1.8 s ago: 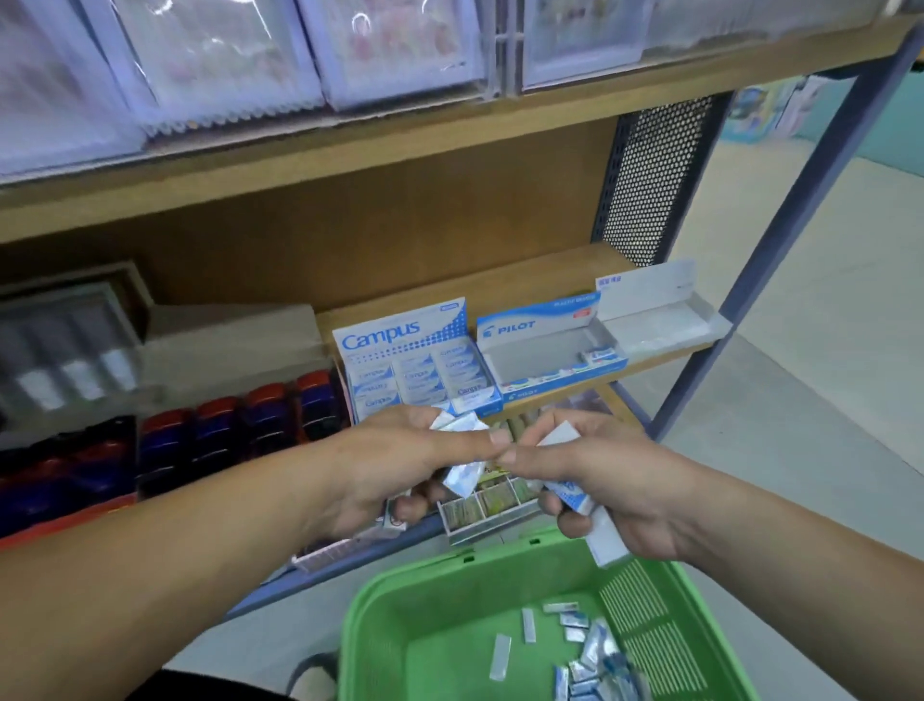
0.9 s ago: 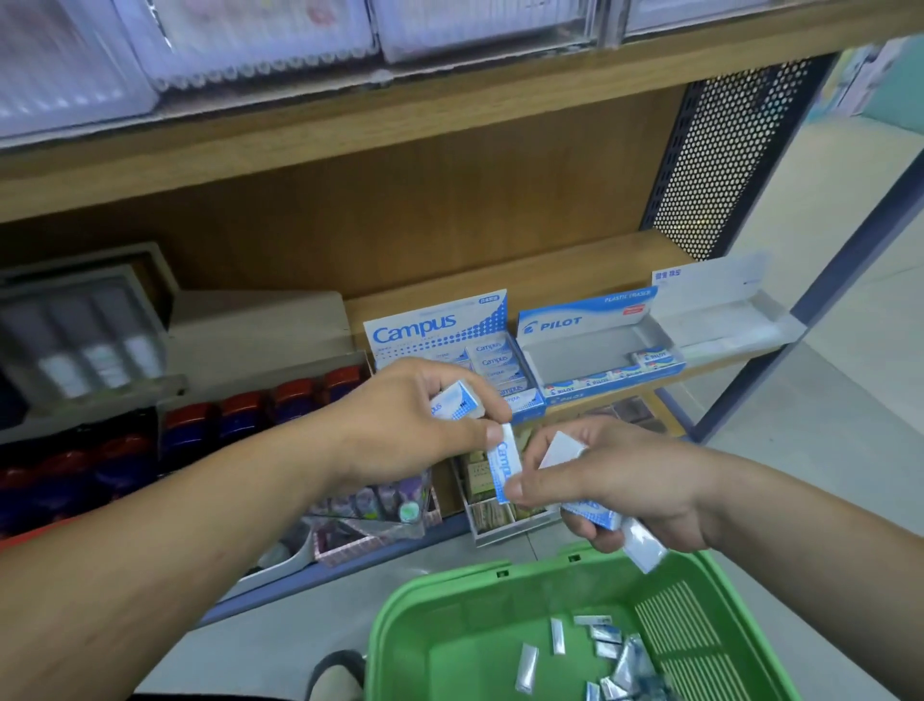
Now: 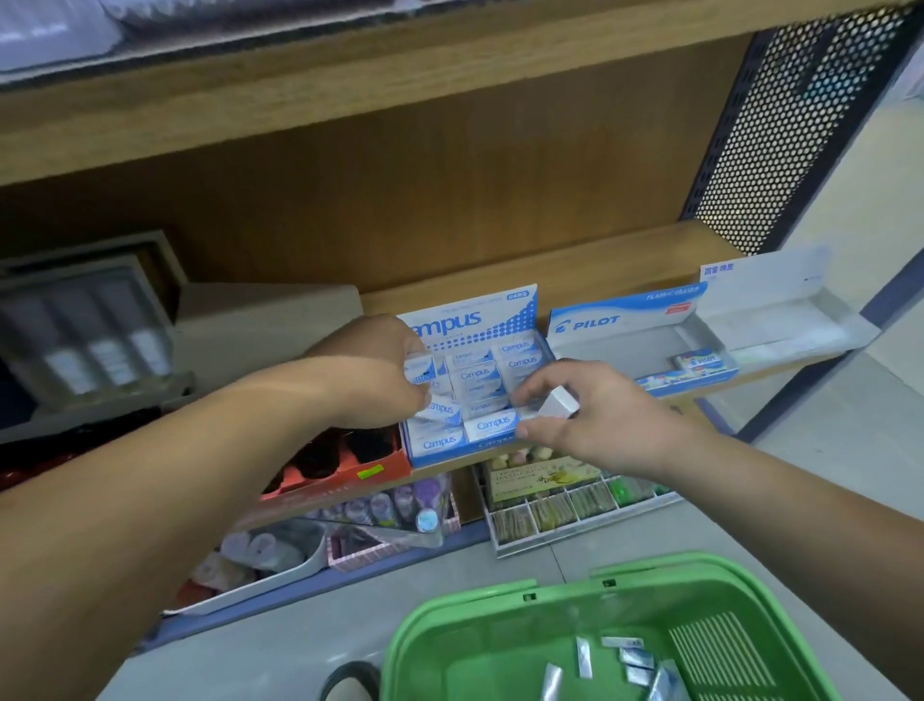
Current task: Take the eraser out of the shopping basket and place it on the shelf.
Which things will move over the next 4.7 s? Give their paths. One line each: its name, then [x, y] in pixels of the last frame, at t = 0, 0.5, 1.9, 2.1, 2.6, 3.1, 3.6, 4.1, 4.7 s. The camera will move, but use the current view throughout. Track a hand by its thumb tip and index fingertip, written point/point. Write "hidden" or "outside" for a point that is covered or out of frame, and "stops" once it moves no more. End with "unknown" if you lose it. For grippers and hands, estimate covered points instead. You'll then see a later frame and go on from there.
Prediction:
blue and white Campus eraser: [420, 369] [433, 393] [542, 376] [540, 369] [543, 388] hidden hidden hidden hidden
white wrapped eraser: hidden hidden [495, 355] [491, 351] [499, 379] [534, 367] [638, 340] [793, 307] [854, 334]
blue and white Campus eraser: hidden hidden [630, 406] [627, 397] [642, 400] [626, 408] [731, 421] hidden hidden
white wrapped eraser: [559, 403] [545, 405] [627, 353] [627, 345] [617, 380] [601, 374] [705, 382] hidden hidden
white wrapped eraser: hidden hidden [660, 443] [658, 435] [667, 442] [660, 445] [769, 463] outside hidden
left hand: [431, 391]/[402, 388] [440, 418]/[442, 391] [532, 365]/[525, 369] [522, 366]/[517, 362] [527, 387]/[527, 386] [556, 378]/[553, 357] [634, 338]/[629, 332] [787, 305]/[775, 310] [849, 332]/[838, 332]
right hand: [517, 424]/[520, 405] [505, 423]/[504, 409] [565, 366]/[581, 366] [565, 352]/[584, 357] [589, 352]/[600, 369] [564, 362]/[568, 372] [669, 380]/[674, 389] [844, 353]/[849, 320] [853, 338]/[899, 324]

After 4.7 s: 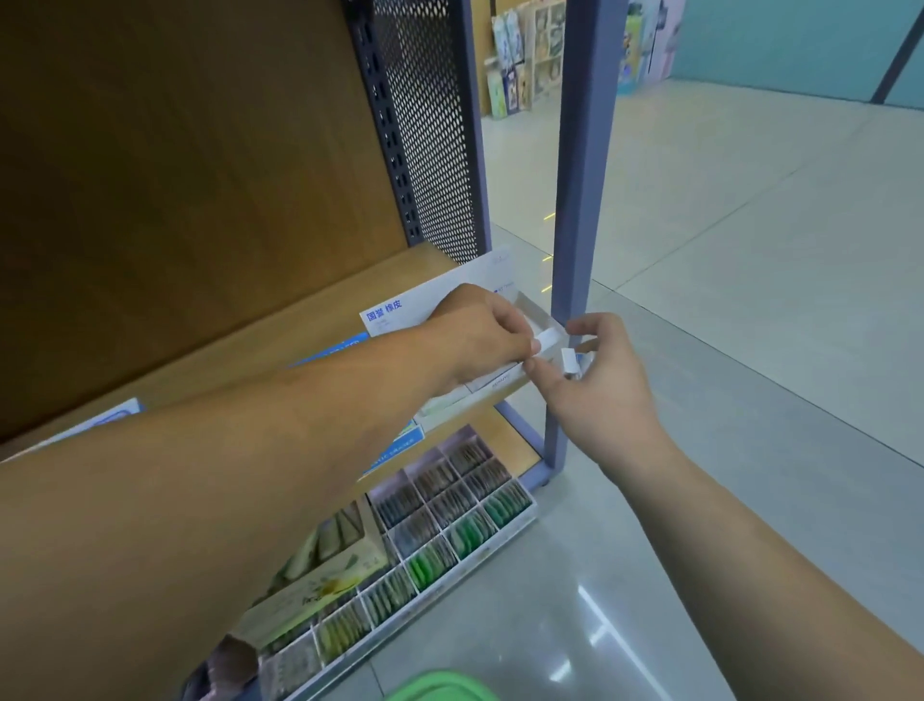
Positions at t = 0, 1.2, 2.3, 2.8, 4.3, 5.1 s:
small blue Pilot eraser: hidden [288, 406] [326, 448] [343, 447] stops
white wrapped eraser: hidden hidden hidden hidden [190, 474] [426, 352]
blue and white Campus eraser: hidden [378, 456] [425, 472] [414, 464] [312, 467] [553, 423]
white wrapped eraser: hidden [348, 407] [395, 426] [382, 432] [334, 440] hidden
white wrapped eraser: hidden [415, 508] [459, 518] [436, 521] [374, 534] [583, 472]
left hand: [540, 341]/[532, 343] [254, 403]/[268, 396] [322, 453]/[306, 446] [308, 439]/[326, 441] [204, 490]/[208, 456] [407, 350]/[411, 354]
right hand: [531, 353]/[569, 324] [298, 398]/[318, 407] [349, 417]/[378, 439] [365, 447]/[358, 434] [307, 494]/[270, 422] [520, 385]/[523, 351]

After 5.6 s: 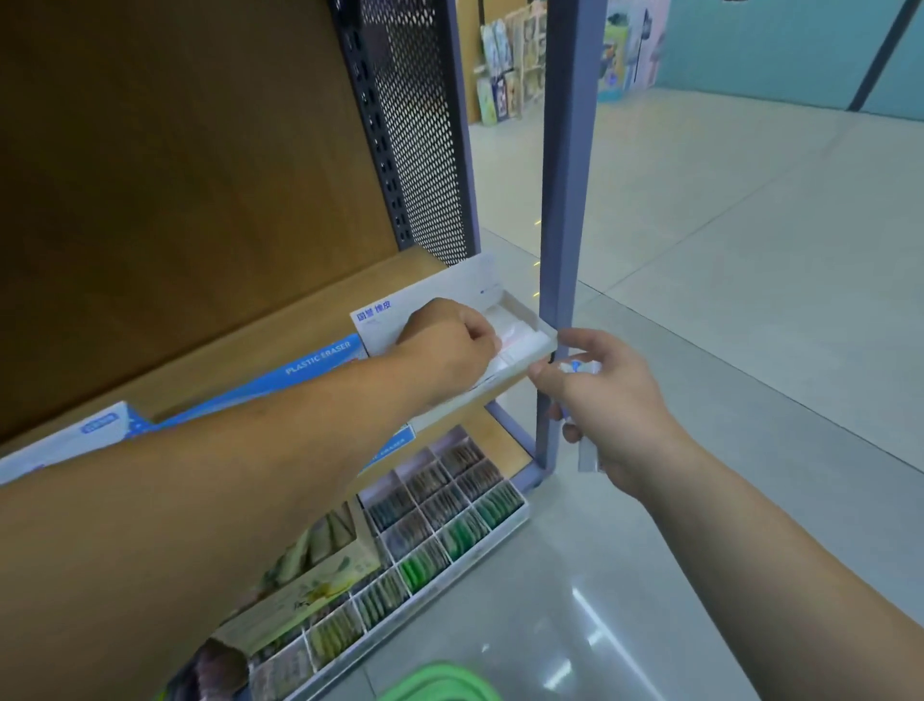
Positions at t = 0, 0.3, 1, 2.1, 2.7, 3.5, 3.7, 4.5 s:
blue and white Campus eraser: [579, 369] [542, 383] [132, 467] hidden hidden hidden hidden hidden
small blue Pilot eraser: hidden hidden [271, 457] [55, 525] [230, 413] [375, 388] [423, 350] [299, 466]
white wrapped eraser: hidden hidden [288, 441] [115, 514] [307, 425] [445, 371] [486, 358] [363, 425]
white wrapped eraser: [588, 454] [564, 452] [300, 545] [149, 599] [363, 494] [501, 468] [535, 459] [439, 504]
left hand: [493, 335]/[496, 339] [473, 344]/[491, 323] [148, 461]/[133, 448] [38, 583]/[43, 533] [218, 436]/[210, 427] [357, 400]/[354, 392] [405, 359]/[407, 352] [282, 471]/[288, 468]
right hand: [533, 362]/[554, 330] [541, 393]/[508, 349] [245, 484]/[241, 441] [22, 560]/[62, 506] [279, 412]/[276, 423] [434, 397]/[447, 381] [474, 377]/[487, 358] [377, 448]/[373, 422]

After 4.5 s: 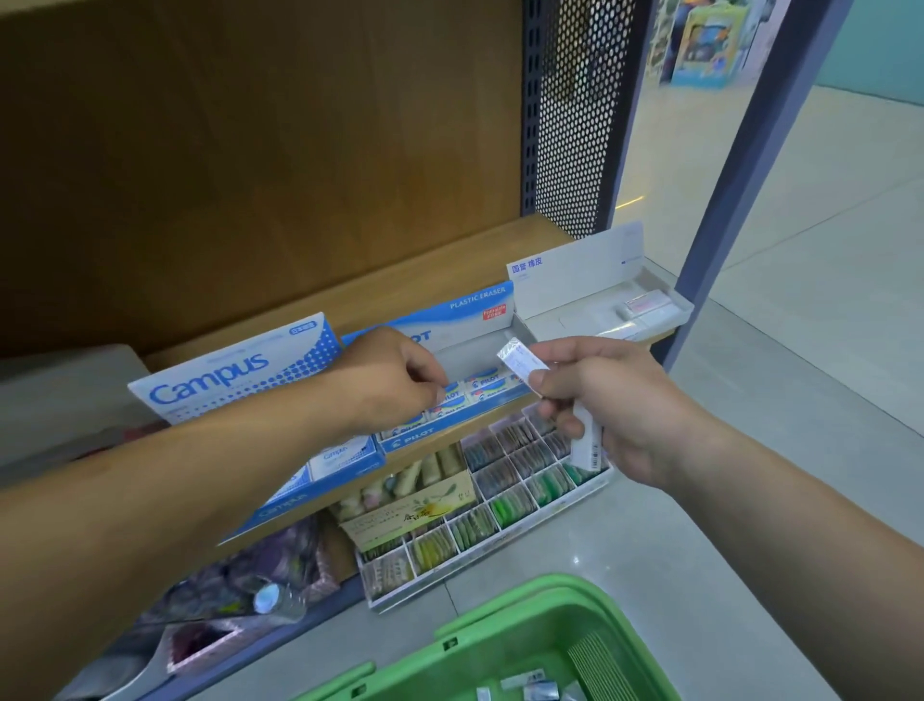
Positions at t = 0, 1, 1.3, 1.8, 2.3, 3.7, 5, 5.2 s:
white wrapped eraser: [521, 361] [511, 361] [552, 354] [600, 353] [669, 329] [611, 333] hidden hidden
white wrapped eraser: [586, 438] [499, 423] [491, 388] [525, 331] [596, 315] [562, 328] hidden hidden
left hand: [443, 391]/[447, 390] [514, 399]/[505, 404] [473, 406]/[492, 374] [514, 336]/[513, 322] [591, 314]/[577, 312] [563, 320]/[551, 318] outside outside
right hand: [534, 382]/[528, 360] [512, 353]/[508, 352] [547, 326]/[551, 341] [613, 363]/[615, 358] [681, 331]/[693, 323] [607, 334]/[589, 321] outside outside

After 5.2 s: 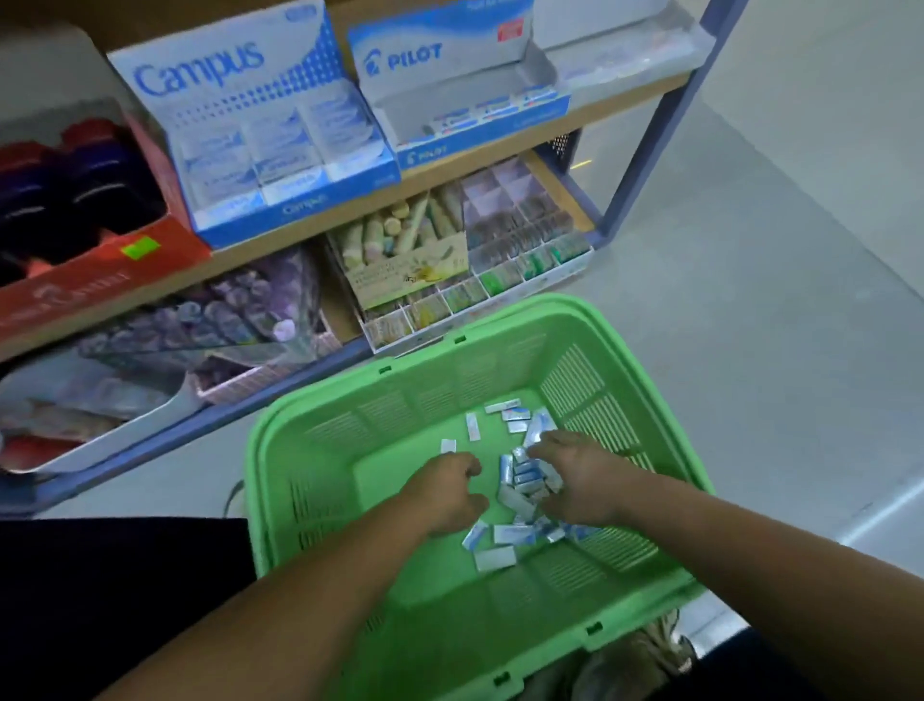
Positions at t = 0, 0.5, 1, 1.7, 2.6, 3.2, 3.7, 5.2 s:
handful of wrapped erasers: hidden hidden hidden hidden hidden hidden [507, 463] [526, 178]
left hand: [486, 500]/[474, 464] [472, 504]/[476, 476] [439, 494]/[416, 465] [435, 492]/[421, 462] [489, 515]/[438, 456] [477, 531]/[453, 474] [471, 514]/[453, 488] [352, 95]/[371, 133]
right hand: [539, 500]/[533, 442] [530, 456]/[528, 432] [520, 463]/[575, 472] [509, 449]/[542, 430] [494, 457]/[506, 417] [484, 505]/[485, 436] [501, 479]/[495, 452] [341, 92]/[405, 98]

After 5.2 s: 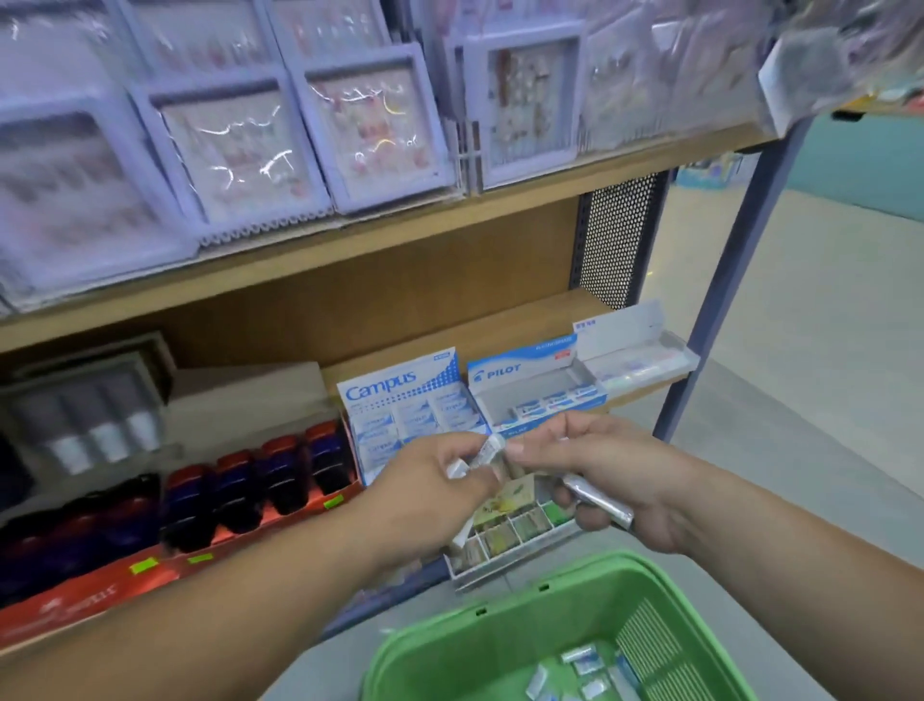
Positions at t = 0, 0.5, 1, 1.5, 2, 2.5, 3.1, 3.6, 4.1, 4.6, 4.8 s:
small blue Pilot eraser: [488, 451] [520, 415] [527, 405] [526, 428] [499, 407] [504, 414] hidden hidden hidden hidden hidden
white wrapped eraser: [458, 470] [465, 446] [472, 426] [477, 418] hidden hidden [468, 394] [523, 375] [593, 361] [659, 342] [660, 343]
handful of wrapped erasers: [598, 500] [581, 469] [597, 467] [599, 472] [570, 402] [575, 419] [549, 438] [590, 442] [696, 391] [700, 375] [699, 373]
left hand: [505, 453]/[510, 466] [521, 431]/[538, 420] [515, 423]/[529, 399] [522, 421]/[518, 418] [498, 397]/[488, 401] [498, 409]/[496, 415] [487, 341]/[481, 374] [517, 388]/[509, 396] [582, 351]/[582, 358] [652, 336]/[649, 337] [651, 337]/[653, 340]
right hand: [504, 457]/[528, 450] [519, 415]/[525, 425] [533, 413]/[529, 424] [527, 423]/[545, 437] [537, 410]/[544, 399] [539, 423]/[542, 394] [483, 403]/[486, 410] [521, 404]/[533, 408] [639, 366]/[650, 367] [671, 362]/[682, 343] [670, 362]/[680, 343]

